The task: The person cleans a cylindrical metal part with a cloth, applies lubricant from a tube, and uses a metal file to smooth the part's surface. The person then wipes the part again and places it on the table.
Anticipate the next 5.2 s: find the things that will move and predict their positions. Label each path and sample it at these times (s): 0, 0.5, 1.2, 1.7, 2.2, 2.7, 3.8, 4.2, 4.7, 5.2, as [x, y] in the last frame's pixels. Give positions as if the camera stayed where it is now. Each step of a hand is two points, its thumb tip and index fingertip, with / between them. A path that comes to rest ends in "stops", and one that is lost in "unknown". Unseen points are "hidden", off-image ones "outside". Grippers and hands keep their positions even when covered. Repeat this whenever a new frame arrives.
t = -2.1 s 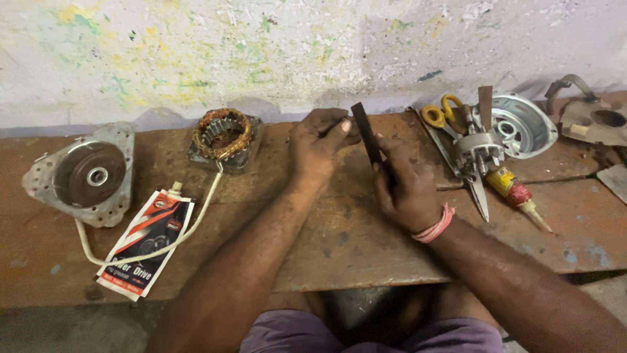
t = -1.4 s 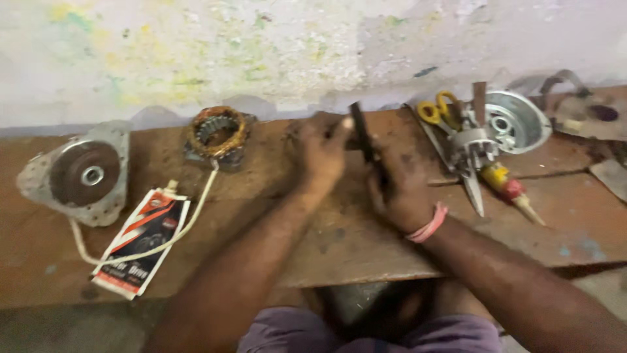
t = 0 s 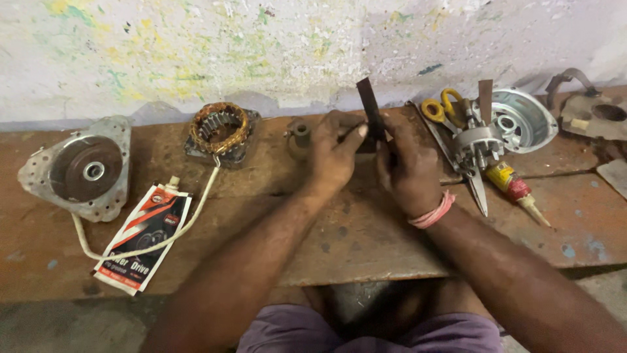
flat metal file: [374, 118] [368, 143] [376, 132] [375, 120] [368, 143] [389, 116] [366, 140] [366, 134] [384, 117] [409, 145]
left hand: [360, 125]/[357, 121] [348, 114]/[343, 115] [346, 116]/[347, 102] [361, 124]/[363, 120] [354, 124]/[355, 116] [357, 129]/[360, 117] [354, 125]/[355, 124] [358, 128]/[360, 122] [378, 143]/[379, 139] [356, 126]/[366, 118]
right hand: [382, 150]/[380, 126] [379, 167]/[377, 141] [388, 155]/[390, 130] [381, 152]/[382, 122] [375, 162]/[378, 133] [398, 142]/[403, 112] [376, 160]/[374, 133] [377, 160]/[376, 134] [391, 144]/[396, 118] [426, 141]/[427, 140]

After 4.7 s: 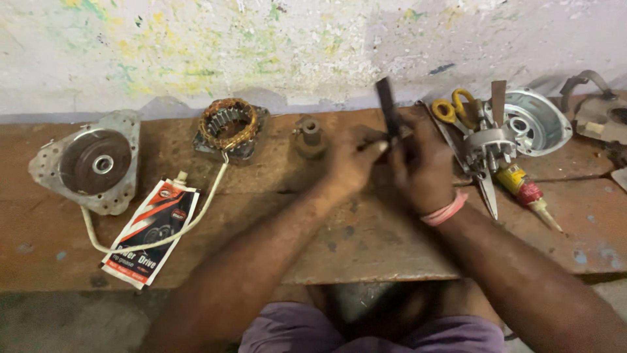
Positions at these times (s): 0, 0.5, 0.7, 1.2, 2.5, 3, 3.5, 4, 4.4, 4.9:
flat metal file: [391, 116] [415, 144] hidden hidden hidden hidden [443, 173] [443, 173] hidden hidden
cylindrical metal part: [311, 137] [311, 137] hidden hidden [313, 129] [331, 141] [329, 132] [334, 134] stops
small metal pin: hidden hidden hidden [351, 123] [347, 135] [350, 133] [347, 138] [345, 140] [349, 137] [352, 136]
left hand: [383, 142]/[384, 137] [362, 124]/[372, 116] [362, 125]/[369, 112] [349, 122]/[343, 111] [327, 138]/[298, 122] [329, 136]/[327, 128] [342, 137]/[332, 123] [334, 162]/[334, 113] [342, 155]/[333, 121] [340, 154]/[333, 122]
right hand: [397, 142]/[403, 117] [431, 141]/[433, 139] [428, 142]/[431, 136] [346, 132]/[345, 115] [358, 139]/[356, 130] [358, 138]/[356, 129] [356, 145]/[348, 139] [354, 145]/[355, 140] [358, 141]/[359, 132] [357, 140]/[356, 130]

